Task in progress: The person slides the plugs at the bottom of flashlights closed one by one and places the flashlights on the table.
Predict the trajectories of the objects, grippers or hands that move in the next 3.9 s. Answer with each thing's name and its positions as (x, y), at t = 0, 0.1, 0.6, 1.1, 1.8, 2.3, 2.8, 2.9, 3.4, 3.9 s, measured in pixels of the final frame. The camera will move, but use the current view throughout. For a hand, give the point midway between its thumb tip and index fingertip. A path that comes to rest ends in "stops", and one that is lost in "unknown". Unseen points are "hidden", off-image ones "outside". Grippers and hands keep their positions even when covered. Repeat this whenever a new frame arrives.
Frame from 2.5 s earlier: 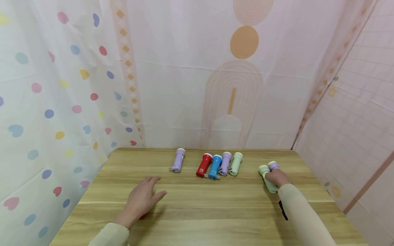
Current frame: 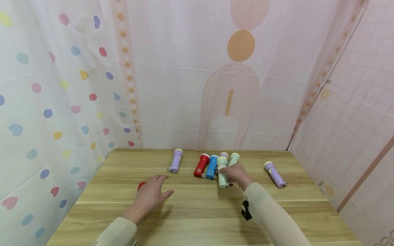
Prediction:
pale green flashlight: (223, 172) (221, 172) (215, 171) (207, 172) (202, 170) (201, 171) (198, 172) (197, 171) stops
left hand: (162, 183) (163, 183) (169, 183) (178, 184) (185, 182) (188, 181) (188, 182) (187, 182) stops
right hand: (213, 171) (212, 171) (205, 170) (199, 169) (192, 169) (190, 168) (188, 169) (187, 170) (185, 171) (184, 172)

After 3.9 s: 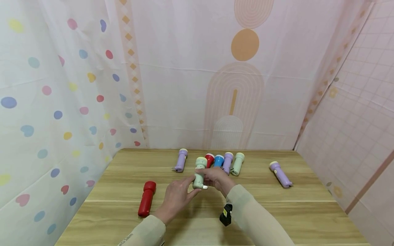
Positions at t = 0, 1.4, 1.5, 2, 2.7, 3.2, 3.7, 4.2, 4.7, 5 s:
pale green flashlight: (199, 173) (199, 174) (199, 174) (199, 174) (200, 175) (199, 175) (197, 176) (196, 178) (194, 180) (193, 181)
left hand: (190, 183) (188, 184) (188, 184) (188, 184) (188, 185) (187, 184) (185, 186) (181, 186) (175, 185) (170, 184)

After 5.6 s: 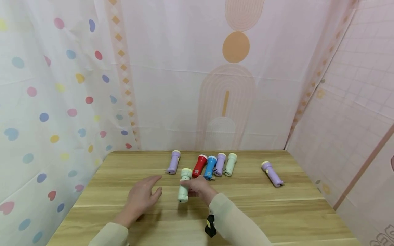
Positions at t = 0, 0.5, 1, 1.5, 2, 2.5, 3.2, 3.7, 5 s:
pale green flashlight: (184, 185) (180, 188) (177, 191) (173, 193) (171, 195) (166, 197) (162, 200) (157, 201) (151, 202)
left hand: (153, 181) (148, 180) (144, 180) (138, 183) (136, 189) (135, 193) stops
right hand: (176, 180) (171, 185) (167, 187) (163, 190) (161, 191) (158, 193) (154, 196) (149, 197) (143, 198)

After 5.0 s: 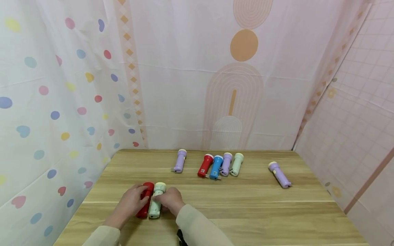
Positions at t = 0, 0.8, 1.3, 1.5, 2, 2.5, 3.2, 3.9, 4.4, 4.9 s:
right hand: (149, 196) (153, 199) (160, 195) (165, 191) (187, 181) (207, 176) (232, 169) (259, 162) (277, 162) (276, 166)

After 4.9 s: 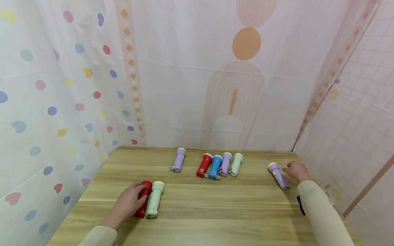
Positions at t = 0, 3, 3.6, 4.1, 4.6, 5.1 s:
purple flashlight: (279, 176) hidden (270, 174) (265, 171) (260, 171) (255, 170)

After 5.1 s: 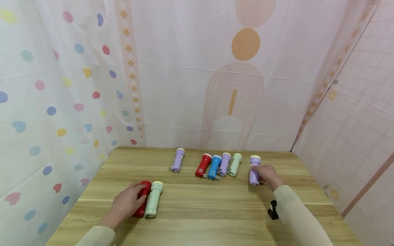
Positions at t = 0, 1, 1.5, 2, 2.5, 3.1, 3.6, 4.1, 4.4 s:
purple flashlight: (254, 170) (241, 174) (235, 174) (231, 173) (225, 174) (220, 176) (216, 175) (212, 176) (211, 176)
left hand: (137, 190) (137, 190) (139, 189) (145, 186) (151, 186) (162, 184) (169, 184) (175, 185) (179, 185)
right hand: (244, 169) (230, 172) (224, 171) (220, 171) (214, 172) (209, 172) (206, 172) (204, 171) (202, 172)

